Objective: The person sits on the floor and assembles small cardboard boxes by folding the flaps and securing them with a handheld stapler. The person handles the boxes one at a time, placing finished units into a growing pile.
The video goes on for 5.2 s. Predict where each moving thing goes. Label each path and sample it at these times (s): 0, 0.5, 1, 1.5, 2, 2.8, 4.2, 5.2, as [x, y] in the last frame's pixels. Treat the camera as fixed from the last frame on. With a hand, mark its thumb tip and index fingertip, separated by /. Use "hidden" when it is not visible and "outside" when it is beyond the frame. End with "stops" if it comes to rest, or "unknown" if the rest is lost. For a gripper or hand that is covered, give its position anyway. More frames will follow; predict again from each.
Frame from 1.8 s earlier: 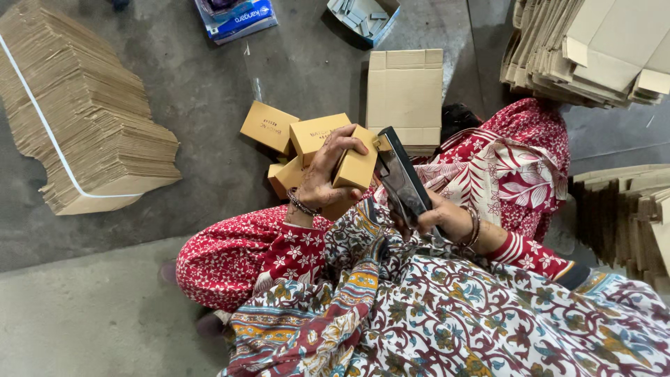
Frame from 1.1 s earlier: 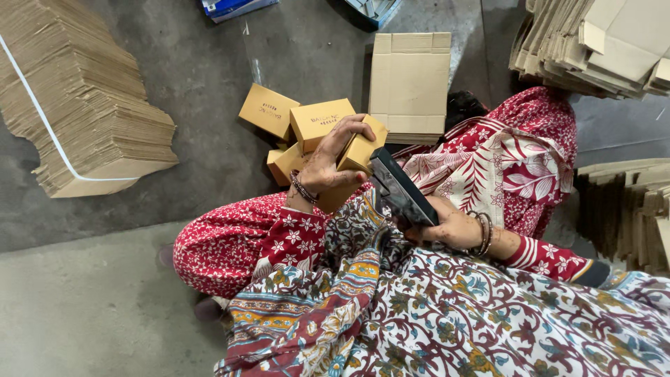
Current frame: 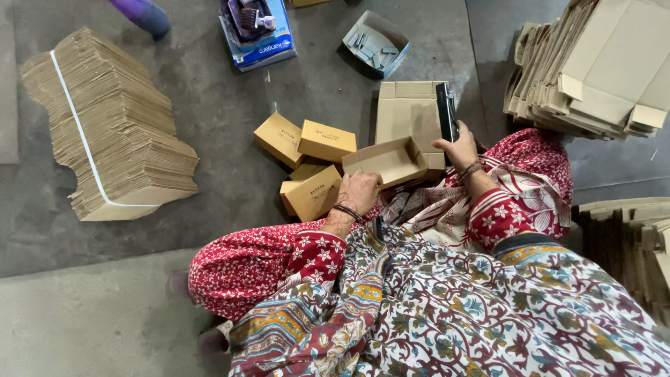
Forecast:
black and chrome plier stapler: [446, 115] [427, 121] [427, 121] [427, 121] [427, 121] [425, 119] [405, 188] [421, 158]
small tan cardboard box: [389, 163] [405, 167] [396, 205] [391, 170] [379, 194] [368, 184] [364, 179] [297, 165]
left hand: [382, 190]/[380, 178] [375, 179]/[379, 174] [372, 182]/[382, 180] [371, 167]/[359, 134] [353, 160]/[355, 147] [330, 156]/[360, 147] [372, 196]/[373, 166] [341, 166]/[319, 141]
right hand: [424, 137]/[445, 112] [419, 146]/[400, 130] [411, 187]/[386, 163] [405, 166]/[403, 131] [388, 160]/[394, 146] [409, 132]/[433, 104] [415, 231]/[415, 234] [414, 200]/[411, 173]

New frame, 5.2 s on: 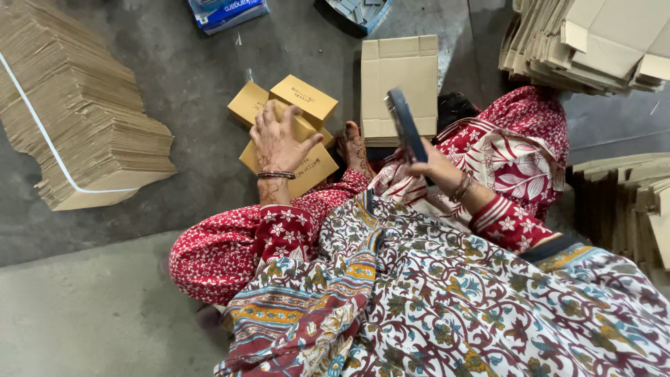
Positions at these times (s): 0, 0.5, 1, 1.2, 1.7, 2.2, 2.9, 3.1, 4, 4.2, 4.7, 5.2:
black and chrome plier stapler: [406, 130] [457, 73] [456, 72] [447, 77] [413, 88] [353, 107] [353, 107] [353, 107] [393, 105] [392, 144] [385, 159] [383, 168]
small tan cardboard box: [274, 141] [228, 126] stops
small tan cardboard box: [399, 82] [399, 82] [421, 67] [407, 60] [369, 146] [350, 156] [338, 183] [337, 176] [299, 145] [301, 141] [319, 153] [317, 153]
left hand: [324, 139]/[298, 112] [397, 107]/[376, 69] [394, 97]/[395, 62] [373, 80]/[358, 40] [344, 140]/[337, 116] [319, 133]/[313, 108] [334, 131]/[338, 118] [327, 138]/[327, 111] [314, 160]/[322, 122] [325, 170]/[329, 125] [346, 180]/[343, 135] [350, 172]/[344, 130]
right hand: [403, 171]/[399, 143] [421, 107]/[429, 82] [421, 111]/[431, 82] [418, 112]/[442, 75] [405, 96]/[402, 73] [398, 104]/[395, 92] [348, 139]/[354, 124] [350, 130]/[356, 121] [396, 125]/[400, 121] [436, 178]/[395, 166] [419, 200]/[389, 188] [408, 215]/[383, 196]

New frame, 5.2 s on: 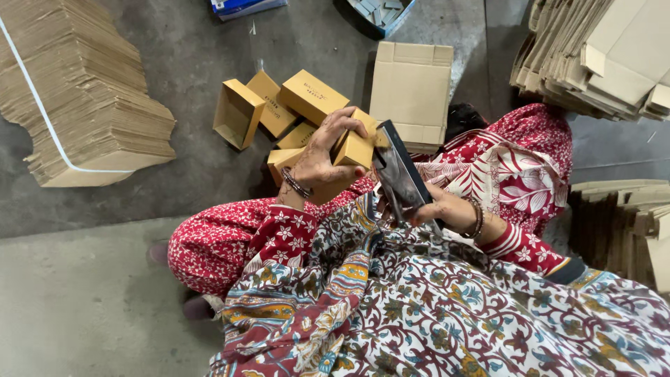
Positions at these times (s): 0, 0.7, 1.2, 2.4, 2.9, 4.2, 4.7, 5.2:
black and chrome plier stapler: [402, 172] [405, 156] [427, 86] [431, 102] [431, 102] [417, 162] [402, 170] [398, 186]
small tan cardboard box: [352, 151] [338, 124] [385, 116] [369, 166] [374, 172] [356, 148] [355, 155] [354, 156]
left hand: [364, 173]/[360, 130] [355, 151]/[334, 96] [363, 164]/[321, 80] [357, 150]/[366, 123] [344, 132]/[375, 126] [361, 173]/[364, 133] stops
right hand: [416, 221]/[391, 200] [411, 193]/[397, 154] [433, 92]/[415, 96] [372, 157]/[375, 131] [379, 123]/[378, 113] [429, 198]/[398, 186] [397, 215]/[385, 206] [403, 232]/[396, 223]

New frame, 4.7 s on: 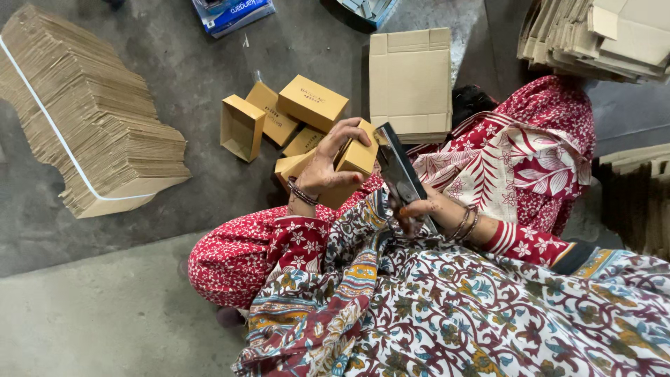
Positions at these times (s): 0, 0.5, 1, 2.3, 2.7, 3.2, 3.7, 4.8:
black and chrome plier stapler: [400, 171] [397, 188] [426, 128] hidden [402, 104] [402, 104] [402, 104] [416, 159]
small tan cardboard box: [354, 159] [353, 159] [310, 133] [275, 137] stops
small tan cardboard box: [410, 81] [410, 81] [410, 81] [390, 115] [378, 169] [362, 190] [358, 189] [338, 155]
left hand: [362, 179]/[365, 140] [361, 175]/[363, 140] [342, 145]/[320, 117] [337, 136]/[320, 100] [334, 138]/[327, 118] [342, 136]/[340, 121] [333, 144]/[363, 121] [341, 175]/[347, 133]
right hand: [405, 213]/[393, 205] [413, 230]/[406, 221] [415, 164]/[410, 139] [432, 74]/[422, 69] [412, 111]/[411, 92] [365, 147]/[369, 119] [360, 139]/[365, 123] [451, 220]/[426, 188]

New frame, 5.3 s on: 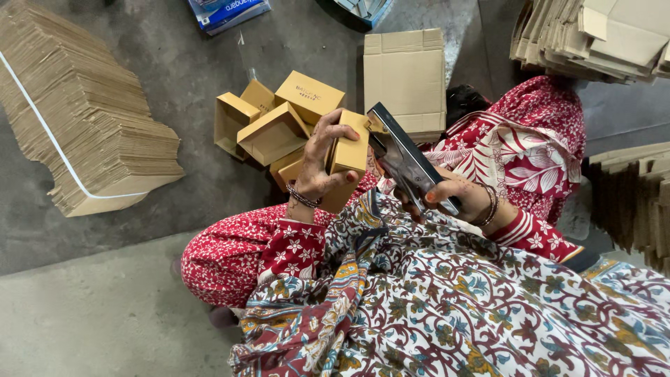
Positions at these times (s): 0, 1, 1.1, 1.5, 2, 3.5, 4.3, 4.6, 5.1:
black and chrome plier stapler: [407, 159] [396, 187] [395, 186] [414, 98] [412, 85] [412, 85] [416, 80] [419, 84] [436, 153]
small tan cardboard box: [347, 153] [352, 157] [351, 157] [357, 118] [384, 135] [360, 162] [352, 154] [346, 153] [342, 149]
left hand: [356, 177]/[352, 135] [356, 175]/[359, 138] [357, 175]/[359, 136] [346, 165]/[291, 94] [345, 172]/[324, 98] [350, 150]/[346, 109] [311, 131]/[338, 112] [311, 140]/[331, 111] [326, 165]/[338, 123]
right hand: [433, 198]/[402, 186] [411, 231]/[402, 221] [411, 231]/[403, 221] [406, 128]/[431, 84] [417, 100]/[410, 88] [361, 148]/[355, 129] [401, 96]/[422, 64] [407, 116]/[436, 78] [469, 181]/[414, 169]

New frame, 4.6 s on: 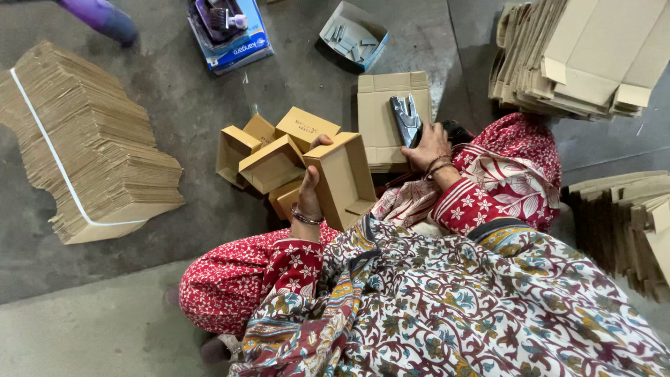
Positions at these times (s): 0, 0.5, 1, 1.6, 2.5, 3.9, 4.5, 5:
black and chrome plier stapler: [407, 119] [423, 178] [413, 191] [398, 211] [435, 171] [416, 203] [410, 197] [429, 174]
small tan cardboard box: [342, 180] [339, 176] [352, 180] [354, 184] [360, 163] [367, 184] [372, 188] [260, 191]
left hand: [310, 168]/[328, 143] [324, 191]/[335, 153] [350, 207]/[356, 168] [357, 203]/[363, 171] [353, 206]/[314, 134] [367, 226]/[367, 172] [375, 224]/[376, 181] [305, 194]/[289, 155]
right hand: [398, 147]/[423, 115] [456, 205]/[406, 195] [432, 221]/[404, 222] [424, 255]/[395, 231] [413, 211]/[404, 179] [429, 252]/[407, 216] [411, 229]/[409, 233] [423, 209]/[415, 191]

